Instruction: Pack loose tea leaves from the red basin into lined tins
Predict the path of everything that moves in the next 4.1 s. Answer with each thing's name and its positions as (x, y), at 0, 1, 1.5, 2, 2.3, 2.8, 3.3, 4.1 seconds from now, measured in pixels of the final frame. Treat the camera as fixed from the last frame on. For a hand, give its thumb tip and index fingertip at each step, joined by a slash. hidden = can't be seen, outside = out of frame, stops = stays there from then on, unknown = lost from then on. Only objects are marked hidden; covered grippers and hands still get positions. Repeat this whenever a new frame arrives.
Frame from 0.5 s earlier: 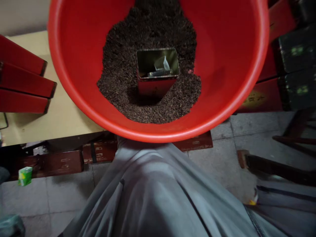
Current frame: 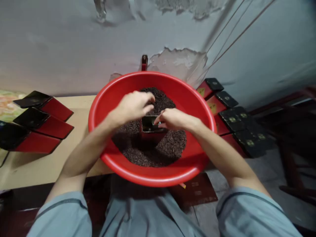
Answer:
open red rectangular tea tin: (153, 128) (153, 128) (153, 128) (153, 128) (158, 134) (154, 133) stops
translucent white plastic liner bag: (159, 122) (159, 130) (151, 124) (151, 117) (149, 124) (138, 121) (143, 114) (147, 115)
right hand: (161, 125)/(155, 125) (168, 103)/(167, 103) (162, 125)/(156, 118) (168, 109)/(164, 101) (165, 118)/(159, 117) (161, 122)/(153, 101) (162, 115)/(159, 113) (167, 115)/(166, 117)

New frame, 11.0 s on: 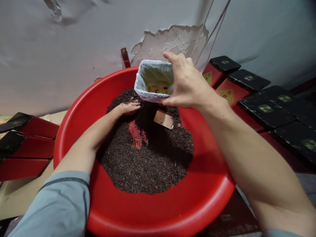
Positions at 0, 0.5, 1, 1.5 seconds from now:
open red rectangular tea tin: (155, 86) (160, 76) (165, 64) (155, 72)
translucent white plastic liner bag: (155, 81) (161, 70) (166, 58) (155, 68)
right hand: (164, 101)/(161, 55) (162, 94)/(169, 40) (168, 87)/(172, 27) (160, 96)/(163, 42)

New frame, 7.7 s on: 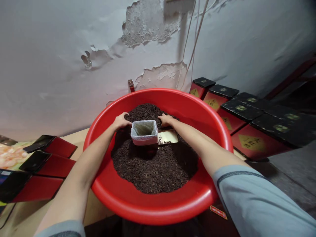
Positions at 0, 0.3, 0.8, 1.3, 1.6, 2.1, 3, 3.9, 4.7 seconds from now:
left hand: (131, 124)/(129, 117) (134, 119)/(134, 108) (145, 129)/(152, 122) (143, 131)/(150, 132) (140, 129)/(151, 131) (141, 129)/(145, 134) (146, 132)/(154, 129) (151, 126)/(151, 121) (120, 125)/(123, 120)
right hand: (161, 131)/(157, 119) (161, 130)/(157, 118) (162, 129)/(157, 118) (161, 130)/(157, 118) (161, 130)/(157, 118) (161, 131)/(157, 118) (160, 131)/(157, 118) (161, 118)/(154, 111) (148, 127)/(136, 124)

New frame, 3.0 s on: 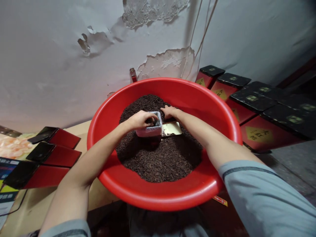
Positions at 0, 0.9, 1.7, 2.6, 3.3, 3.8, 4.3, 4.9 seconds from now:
left hand: (150, 123)/(157, 120) (155, 117)/(154, 112) (122, 117)/(125, 111) unknown
right hand: (163, 122)/(160, 110) (164, 109)/(157, 102) (152, 118)/(139, 116) (141, 118)/(138, 119) (139, 118)/(139, 117) (142, 112)/(145, 114) (146, 96)/(158, 102) (170, 114)/(177, 113)

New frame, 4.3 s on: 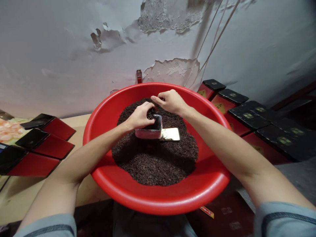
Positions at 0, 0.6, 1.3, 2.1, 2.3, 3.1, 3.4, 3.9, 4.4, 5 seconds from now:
left hand: (152, 119)/(156, 111) (155, 122)/(158, 117) (152, 123)/(153, 122) (153, 122)/(154, 117) (147, 115)/(156, 110) (141, 95)/(150, 99) (145, 94)/(150, 99) (148, 101)/(148, 106) (149, 131)/(148, 129) (141, 138)/(142, 134)
right hand: (150, 98)/(161, 106) (170, 119)/(177, 119) (163, 127)/(173, 118) (162, 115)/(162, 106) (158, 104)/(162, 94) (141, 111)/(148, 101) (140, 110)/(146, 101) (143, 122)/(140, 114) (150, 116)/(148, 116) (159, 142)/(160, 134)

